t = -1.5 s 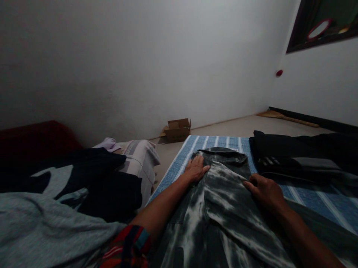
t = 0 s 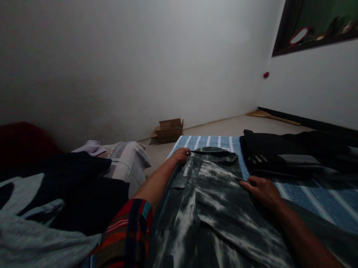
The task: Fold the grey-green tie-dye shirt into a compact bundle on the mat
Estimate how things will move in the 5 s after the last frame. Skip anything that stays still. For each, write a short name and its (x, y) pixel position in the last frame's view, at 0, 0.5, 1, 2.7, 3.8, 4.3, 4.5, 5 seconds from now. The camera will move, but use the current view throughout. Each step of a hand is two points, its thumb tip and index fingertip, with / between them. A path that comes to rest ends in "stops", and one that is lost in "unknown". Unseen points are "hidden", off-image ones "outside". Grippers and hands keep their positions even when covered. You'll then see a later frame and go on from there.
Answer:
grey-green tie-dye shirt: (213, 210) (212, 210) (214, 210) (228, 224) (225, 246) (225, 244) (225, 243) (222, 239)
left hand: (187, 159)/(191, 156) (187, 157)/(186, 151) (187, 155)/(185, 151) (209, 168)/(202, 160) (218, 211)/(209, 193) (219, 237)/(208, 210) (219, 237)/(210, 213) (217, 239)/(211, 219)
right hand: (241, 181)/(247, 190) (242, 182)/(246, 188) (244, 181)/(249, 186) outside (248, 229)/(247, 203) (248, 228)/(247, 203) (247, 218)/(245, 201) (215, 205)/(212, 192)

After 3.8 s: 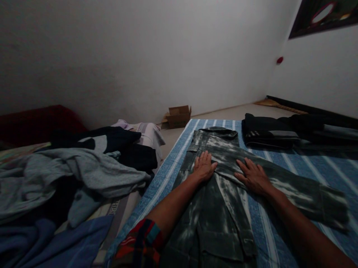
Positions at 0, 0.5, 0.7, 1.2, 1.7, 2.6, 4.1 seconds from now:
left hand: (216, 163)/(211, 155) (216, 176)/(210, 163) (216, 176)/(211, 165) (215, 176)/(212, 168) (214, 176)/(211, 168) (214, 177)/(211, 167) (212, 174)/(210, 163)
right hand: (236, 174)/(237, 162) (235, 174)/(238, 162) (236, 168)/(236, 161) (215, 161)/(213, 155) (222, 156)/(226, 149) (209, 154)/(214, 148) (209, 168)/(210, 159)

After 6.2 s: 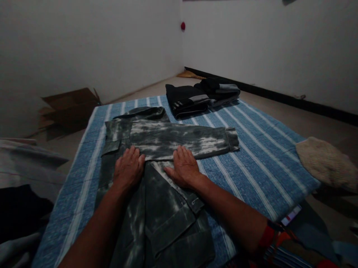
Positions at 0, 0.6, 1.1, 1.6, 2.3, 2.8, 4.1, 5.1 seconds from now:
grey-green tie-dye shirt: (155, 167) (152, 184) (151, 179) (152, 179) (152, 180) (152, 180) (152, 174) (156, 173)
left hand: (142, 158)/(141, 153) (140, 164)/(138, 154) (139, 166)/(133, 155) (138, 167)/(133, 156) (140, 165)/(133, 156) (141, 164)/(133, 157) (141, 163)/(144, 163) (141, 163)/(145, 162)
right hand: (163, 169)/(174, 151) (131, 174)/(136, 161) (128, 171)/(128, 165) (126, 168)/(127, 164) (131, 167)/(134, 155) (132, 169)/(135, 155) (154, 173)/(154, 158) (169, 173)/(169, 158)

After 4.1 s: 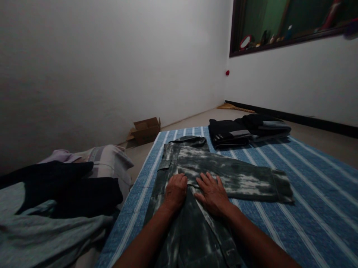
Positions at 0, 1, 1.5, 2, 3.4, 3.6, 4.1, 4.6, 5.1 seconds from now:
left hand: (185, 180)/(186, 181) (185, 180)/(187, 180) (186, 180)/(187, 181) (187, 181)/(188, 180) (202, 175)/(192, 173) (203, 175)/(191, 170) (206, 177)/(191, 173) (198, 162)/(194, 158) (201, 162)/(195, 154)
right hand: (195, 194)/(196, 179) (207, 198)/(208, 183) (213, 201)/(214, 184) (213, 200)/(214, 184) (215, 200)/(214, 185) (215, 200)/(214, 185) (214, 201)/(214, 186) (214, 201)/(213, 186) (212, 199)/(212, 184)

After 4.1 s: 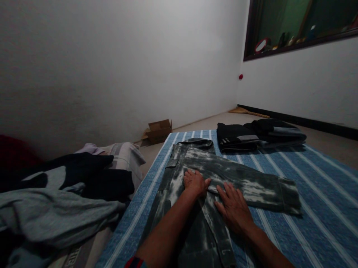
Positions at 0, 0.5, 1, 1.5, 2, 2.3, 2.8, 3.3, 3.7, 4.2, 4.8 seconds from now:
left hand: (209, 178)/(196, 173) (203, 163)/(200, 159) (207, 163)/(201, 155) stops

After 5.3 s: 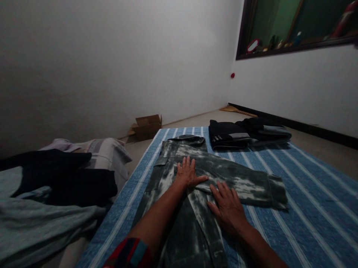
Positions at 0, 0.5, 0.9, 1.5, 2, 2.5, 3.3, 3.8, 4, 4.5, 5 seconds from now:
grey-green tie-dye shirt: (191, 193) (191, 193) (191, 193) (191, 193) (188, 187) (187, 186) (188, 185) (188, 184) (187, 184) (186, 182) (188, 181)
right hand: (209, 202)/(210, 187) (218, 207)/(219, 190) (223, 207)/(227, 190) (226, 206)/(232, 190) stops

